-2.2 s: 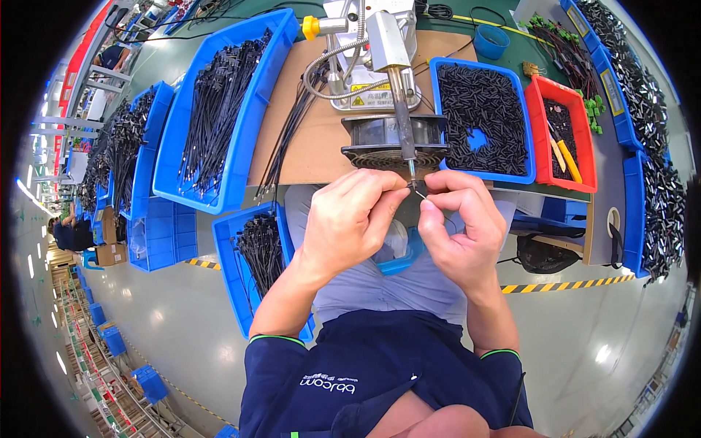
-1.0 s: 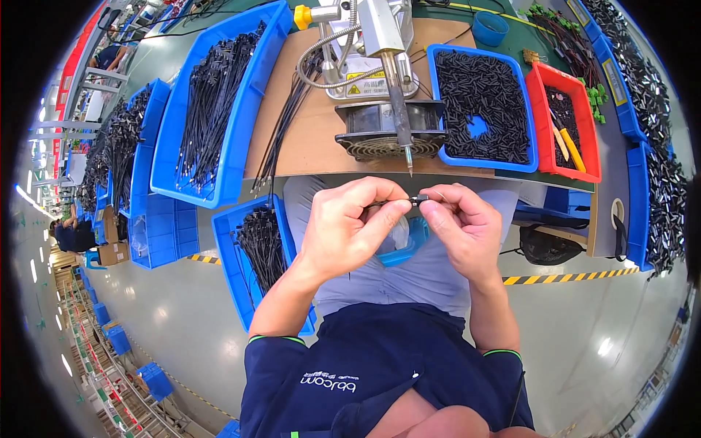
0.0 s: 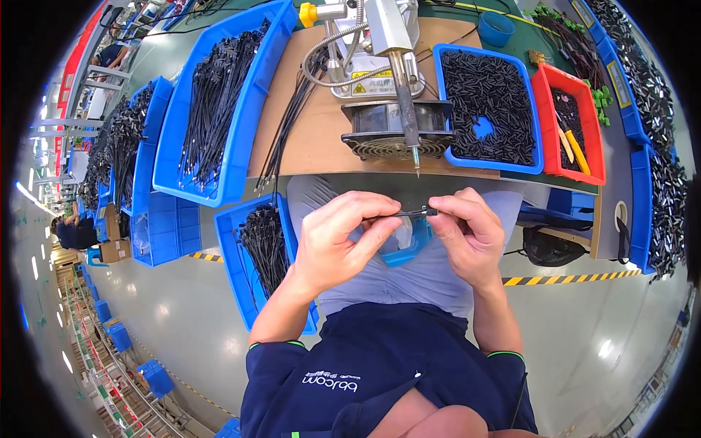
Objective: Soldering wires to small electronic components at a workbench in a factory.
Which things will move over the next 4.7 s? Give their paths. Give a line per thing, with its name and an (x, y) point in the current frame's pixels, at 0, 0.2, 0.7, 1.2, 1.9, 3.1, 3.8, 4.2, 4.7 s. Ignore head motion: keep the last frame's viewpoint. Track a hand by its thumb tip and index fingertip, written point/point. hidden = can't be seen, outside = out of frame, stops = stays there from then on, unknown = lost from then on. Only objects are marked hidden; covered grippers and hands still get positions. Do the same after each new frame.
black cable with small connector: (412, 212) (413, 214) (420, 214) (420, 213) (417, 215) (241, 249) hidden hidden hidden
black cable with small connector: hidden hidden hidden hidden hidden hidden hidden (299, 73) (328, 153)
short piece of solder wire: hidden hidden hidden hidden hidden (386, 212) (415, 206) (436, 204) hidden
left hand: (392, 225)/(389, 208) (395, 223)/(391, 211) (403, 222)/(402, 209) (407, 221)/(405, 211) (405, 226)/(400, 215) (243, 253)/(244, 250) (281, 89)/(280, 89) (293, 78)/(286, 84) (315, 177)/(305, 173)
right hand: (423, 221)/(427, 201) (422, 224)/(429, 203) (423, 222)/(428, 202) (420, 224)/(424, 204) (417, 224)/(420, 209) (390, 219)/(384, 223) (418, 219)/(410, 222) (439, 217)/(429, 219) (452, 214)/(443, 208)

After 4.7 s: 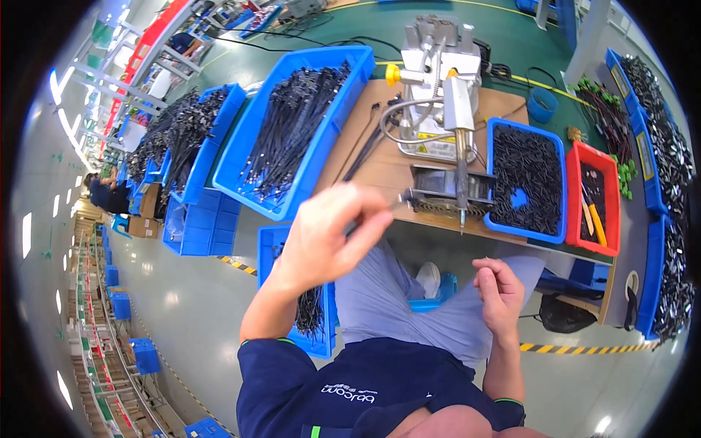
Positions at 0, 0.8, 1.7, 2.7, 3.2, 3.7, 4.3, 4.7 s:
black cable with small connector: (394, 201) (452, 269) (456, 232) (456, 232) (447, 245) (445, 260) (462, 269) (464, 276)
short piece of solder wire: hidden hidden hidden hidden hidden (514, 191) (496, 254) (490, 262)
small black sleeve tube: hidden hidden hidden hidden hidden hidden (506, 258) (477, 276)
left hand: (380, 218)/(374, 213) (435, 276)/(443, 266) (441, 235)/(440, 228) (441, 235)/(442, 227) (434, 248)/(433, 243) (433, 262)/(433, 255) (449, 270)/(449, 264) (453, 280)/(451, 273)
right hand: (480, 269)/(473, 263) (452, 278)/(457, 263) (460, 241)/(467, 228) (459, 242)/(464, 229) (490, 244)/(494, 234) (516, 192)/(519, 192) (499, 265)/(502, 255) (475, 283)/(474, 273)

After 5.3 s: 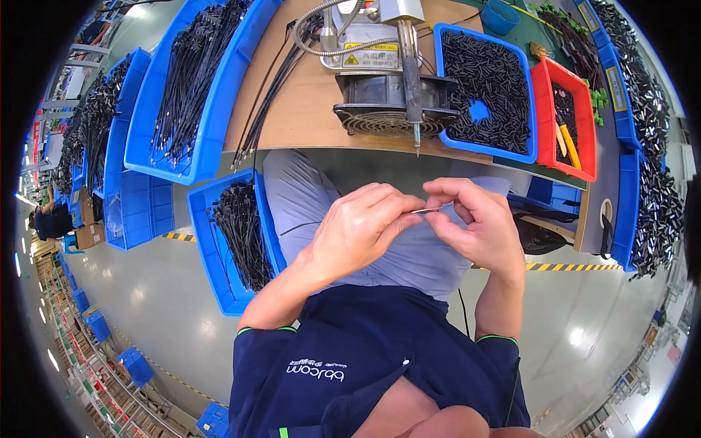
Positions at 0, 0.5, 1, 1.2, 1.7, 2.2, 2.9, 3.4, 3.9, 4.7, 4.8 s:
black cable with small connector: (421, 211) (422, 200) (424, 199) (423, 201) (421, 201) (421, 199) (416, 199) (409, 193) (392, 185) (379, 178) (378, 174)
short piece of solder wire: (447, 204) (421, 193) (424, 189) (424, 191) (422, 192) (421, 188) (416, 188) (426, 182) (425, 183) (519, 176) (508, 166)
left hand: (412, 220)/(413, 206) (404, 209)/(401, 200) (409, 211)/(407, 200) (407, 210)/(407, 199) (405, 210)/(406, 199) (404, 209)/(403, 197) (401, 205)/(399, 198) (394, 200)/(390, 193) (377, 189)/(373, 186) (368, 183)/(362, 180) (365, 179)/(360, 176)
right hand: (432, 216)/(428, 188) (421, 215)/(425, 193) (422, 210)/(431, 190) (421, 212)/(429, 193) (418, 211)/(428, 194) (416, 212)/(424, 192) (413, 211)/(421, 192) (430, 196)/(432, 184) (433, 194)/(431, 188) (528, 182)/(523, 178) (512, 178)/(507, 175)

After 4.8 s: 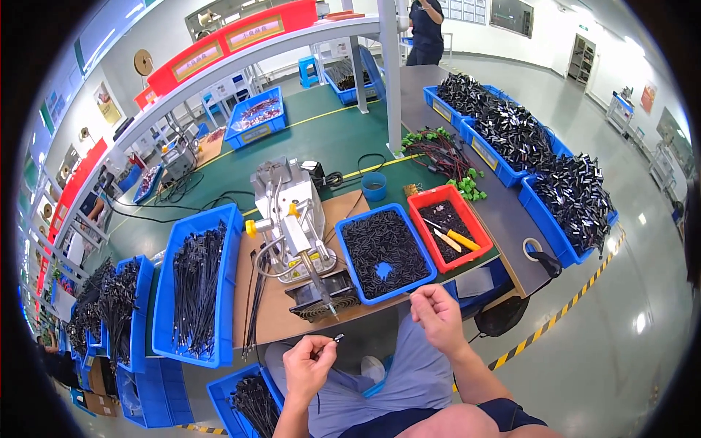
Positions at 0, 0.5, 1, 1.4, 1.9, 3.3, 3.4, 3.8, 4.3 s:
black cable with small connector: (335, 339) (336, 338) (338, 338) (335, 332) (344, 334) (345, 326) (344, 325) (342, 321) (341, 320)
short piece of solder wire: (406, 293) (370, 325) (364, 334) (361, 334) (357, 335) (350, 327) (350, 327) (348, 322) (347, 322)
left hand: (328, 345)/(325, 344) (330, 344)/(327, 344) (332, 343)/(328, 341) (329, 341)/(324, 339) (340, 340)/(334, 339) (339, 335)/(334, 331) (338, 334)/(333, 330) (336, 331)/(331, 326) (335, 330)/(330, 324)
right hand: (412, 299)/(409, 299) (375, 330)/(375, 331) (371, 337)/(368, 339) (364, 338)/(362, 337) (360, 343)/(361, 338) (353, 333)/(359, 329) (353, 333)/(359, 329) (350, 329)/(357, 325) (349, 328)/(355, 324)

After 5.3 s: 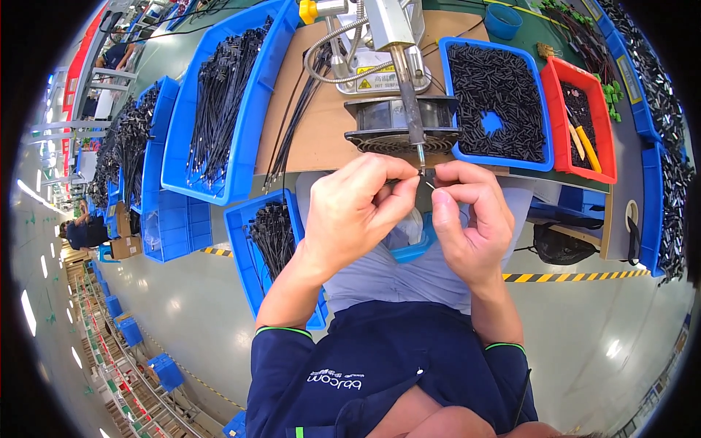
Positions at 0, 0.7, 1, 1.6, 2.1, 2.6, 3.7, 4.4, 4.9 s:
black cable with small connector: (423, 173) (423, 177) (424, 180) (425, 185) (424, 179) (423, 174) (423, 182) (425, 203) (427, 207)
short piece of solder wire: (430, 186) (431, 192) (432, 193) (432, 191) (428, 183) hidden (429, 192) (453, 193) (451, 199)
left hand: (408, 185)/(404, 175) (407, 188)/(403, 179) (408, 190)/(403, 182) (412, 194)/(405, 188) (409, 190)/(403, 181) (410, 183)/(402, 176) (408, 195)/(404, 184) (412, 209)/(407, 200) (414, 214)/(411, 203)

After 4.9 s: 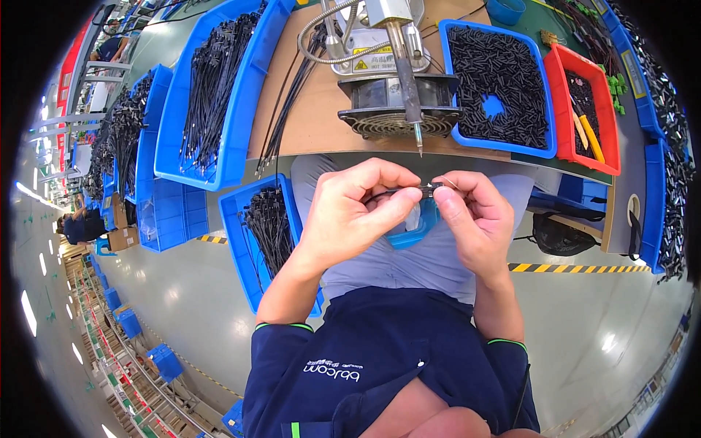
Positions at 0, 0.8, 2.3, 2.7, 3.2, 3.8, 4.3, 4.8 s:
black cable with small connector: (425, 189) (421, 159) stops
left hand: (411, 197)/(408, 185) (404, 171)/(400, 159) (393, 163)/(394, 152) unknown
right hand: (435, 200)/(434, 182) (428, 171)/(429, 153) stops

